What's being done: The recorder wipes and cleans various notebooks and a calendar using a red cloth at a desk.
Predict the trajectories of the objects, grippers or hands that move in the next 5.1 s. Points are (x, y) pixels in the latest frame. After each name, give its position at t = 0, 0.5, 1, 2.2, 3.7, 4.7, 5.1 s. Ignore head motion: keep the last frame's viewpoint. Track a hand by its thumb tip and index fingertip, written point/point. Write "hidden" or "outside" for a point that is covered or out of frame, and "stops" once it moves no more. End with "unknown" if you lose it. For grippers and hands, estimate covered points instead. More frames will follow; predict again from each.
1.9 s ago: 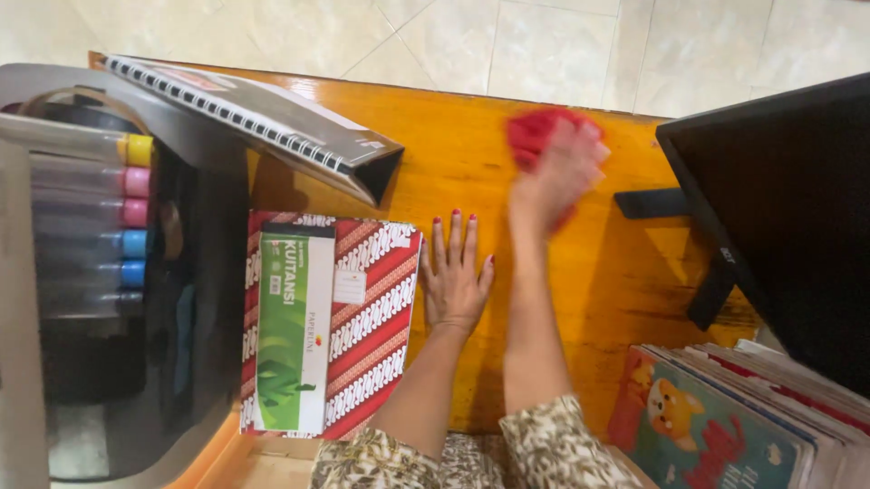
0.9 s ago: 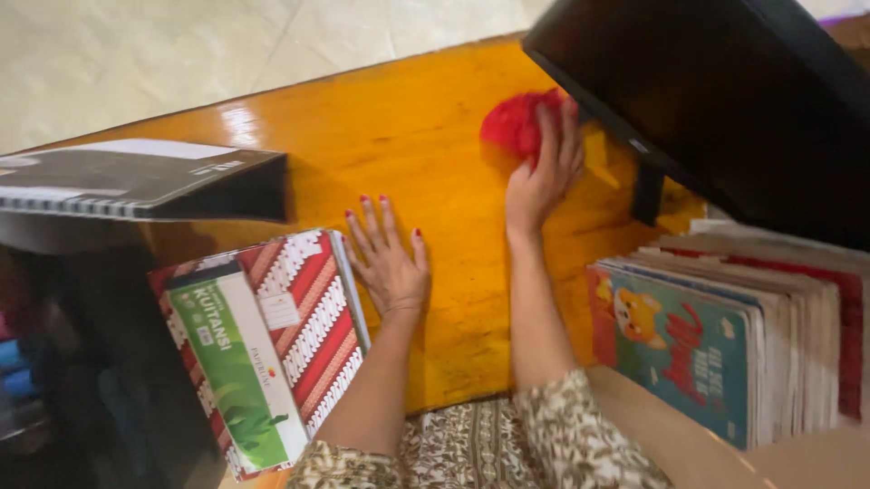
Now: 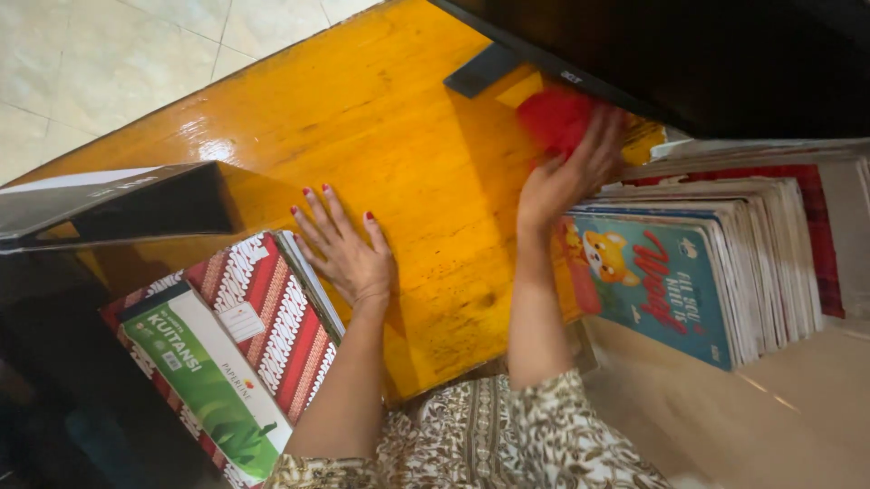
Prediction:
red cloth: (563, 122) (501, 137) (385, 150) (289, 168) (431, 450) stops
spiral-bound desk calendar: (109, 206) (109, 206) (109, 206) (109, 206) (267, 310) (254, 402) (339, 439)
left hand: (367, 215)/(323, 186) (367, 216)/(324, 187) (356, 213)/(310, 188) (349, 218)/(310, 193) outside/(150, 435) outside outside
right hand: (555, 150)/(585, 108) (505, 164)/(516, 120) (377, 166)/(361, 143) (249, 206)/(203, 203) (201, 399)/(140, 335) outside/(377, 476) outside

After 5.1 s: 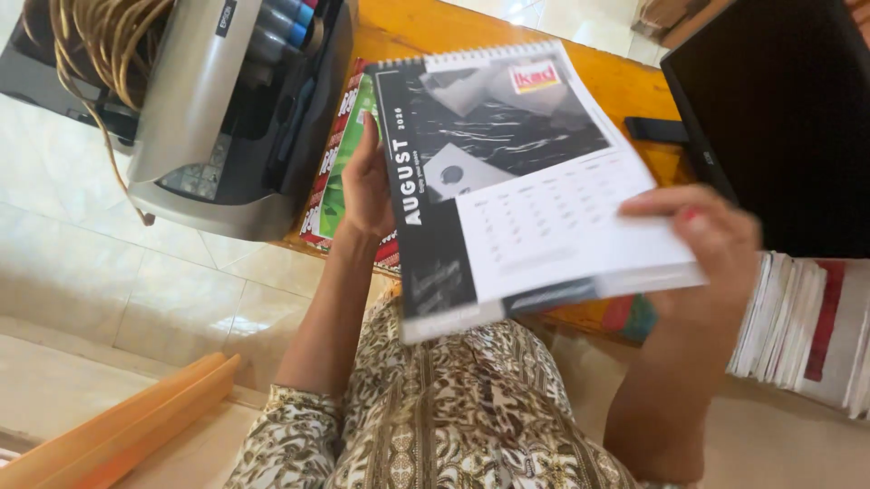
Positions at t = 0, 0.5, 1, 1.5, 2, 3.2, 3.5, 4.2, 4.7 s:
red cloth: (533, 321) (533, 321) (533, 321) (546, 264) (633, 181) (556, 188) (522, 219) (380, 316) (409, 295)
spiral-bound desk calendar: (510, 190) (499, 213) (505, 174) (488, 128) (487, 129) (458, 212) (418, 221) (395, 216) (371, 239)
left hand: (368, 117)/(419, 113) (417, 150)/(459, 151) (391, 103)/(448, 120) (358, 67)/(445, 76) (352, 81)/(439, 86) (462, 208)/(467, 200) (367, 184)/(372, 196) (255, 202)/(316, 194) (278, 127)/(349, 149)
right hand: (687, 219)/(643, 209) (787, 13)/(791, 0) unknown

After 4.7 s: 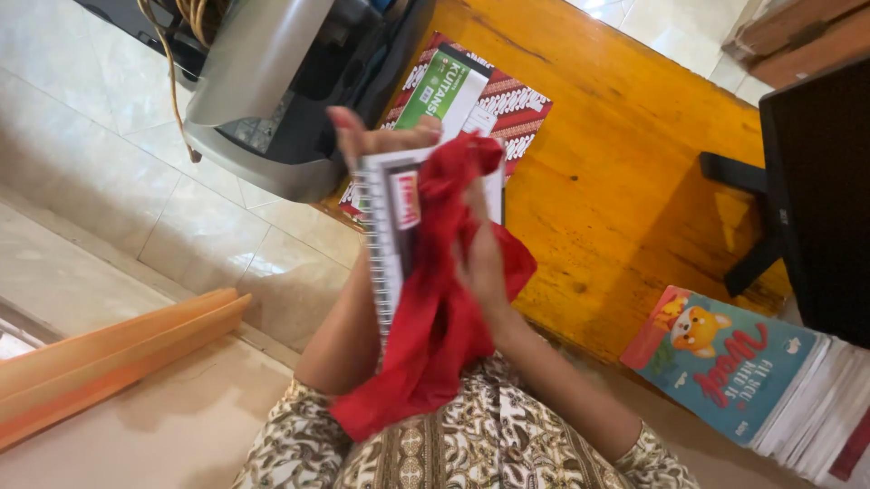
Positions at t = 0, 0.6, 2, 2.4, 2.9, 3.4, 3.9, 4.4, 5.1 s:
red cloth: (438, 292) (463, 291) (566, 324) (672, 253) (604, 249) (591, 240) stops
spiral-bound desk calendar: (415, 231) (455, 244) (522, 298) (565, 211) (587, 137) (585, 147) outside outside outside
left hand: (355, 109)/(422, 146) (378, 135)/(426, 139) (523, 193)/(518, 237) (569, 53)/(539, 102) (536, 13)/(516, 49) (520, 69)/(491, 82) outside outside outside
right hand: (454, 239)/(470, 188) (462, 263)/(503, 211) (584, 231)/(571, 242) (715, 236)/(695, 229) (596, 240)/(615, 236) (729, 204)/(644, 164) outside outside (578, 62)/(590, 43)

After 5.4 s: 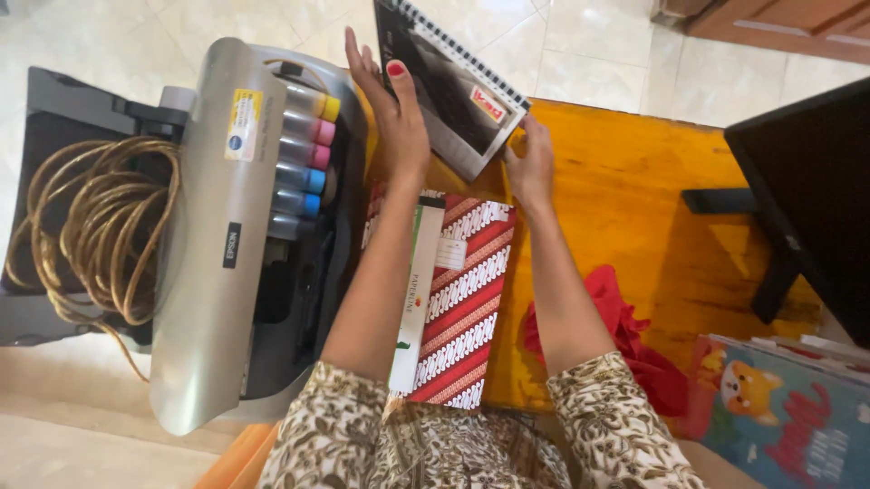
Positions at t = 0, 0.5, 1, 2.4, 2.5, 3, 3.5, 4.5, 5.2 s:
red cloth: (618, 333) (618, 333) (618, 333) (446, 260) (399, 284) (478, 287) (485, 395) (453, 305) (656, 328)
spiral-bound desk calendar: (451, 88) (456, 94) (461, 98) (476, 148) stops
left hand: (392, 66)/(346, 33) (387, 66)/(388, 62) (391, 73)/(383, 71) (443, 425)/(387, 406) (437, 434)/(376, 421) (430, 435)/(370, 424) (435, 434)/(371, 421) (448, 425)/(388, 407) (546, 435)/(530, 399)
right hand: (505, 146)/(520, 115) (501, 143)/(503, 116) (506, 142)/(505, 119) (449, 272)/(457, 244) (406, 294)/(406, 260) (452, 319)/(445, 284) (497, 400)/(480, 388) (462, 323)/(466, 281) (632, 355)/(649, 331)

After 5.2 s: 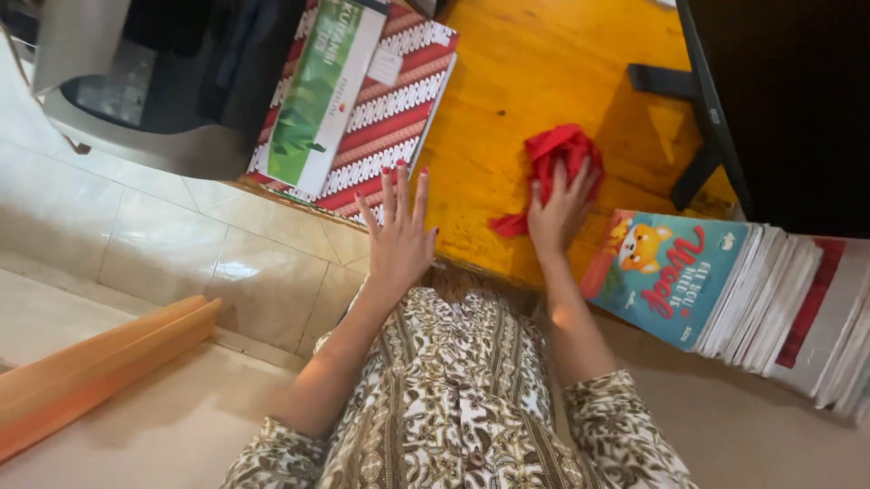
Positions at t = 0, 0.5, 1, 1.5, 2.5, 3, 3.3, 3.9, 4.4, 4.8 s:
red cloth: (560, 166) (420, 268) (274, 183) outside outside outside outside outside outside outside
left hand: (436, 230)/(421, 173) (420, 224)/(384, 172) (239, 224)/(180, 177) outside outside outside outside outside outside outside
right hand: (534, 186)/(552, 160) (430, 264)/(409, 247) (297, 203)/(271, 187) outside outside outside outside outside outside outside

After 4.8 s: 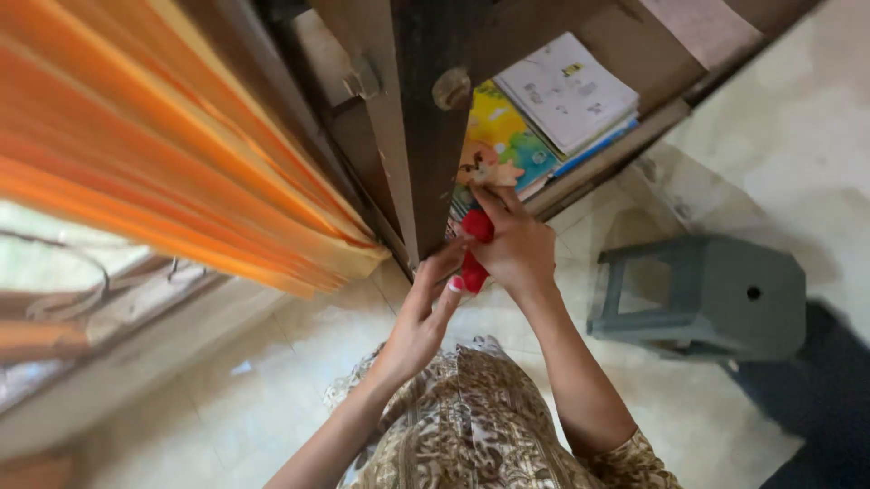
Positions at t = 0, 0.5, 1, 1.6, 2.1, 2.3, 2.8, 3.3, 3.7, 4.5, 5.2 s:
red cloth: (474, 251) (541, 218) (617, 374) (567, 329) outside outside outside outside outside outside outside
stack of notebooks with yellow bunny cover: (492, 147) (473, 119) (524, 247) (495, 355) outside outside outside outside outside outside outside
left hand: (459, 282)/(461, 245) (470, 226)/(468, 194) (511, 281)/(520, 260) (466, 401)/(478, 380) outside outside outside outside outside outside outside
right hand: (460, 229)/(476, 185) (526, 180)/(538, 167) (592, 368)/(585, 324) (539, 309)/(536, 311) outside outside outside outside outside outside outside

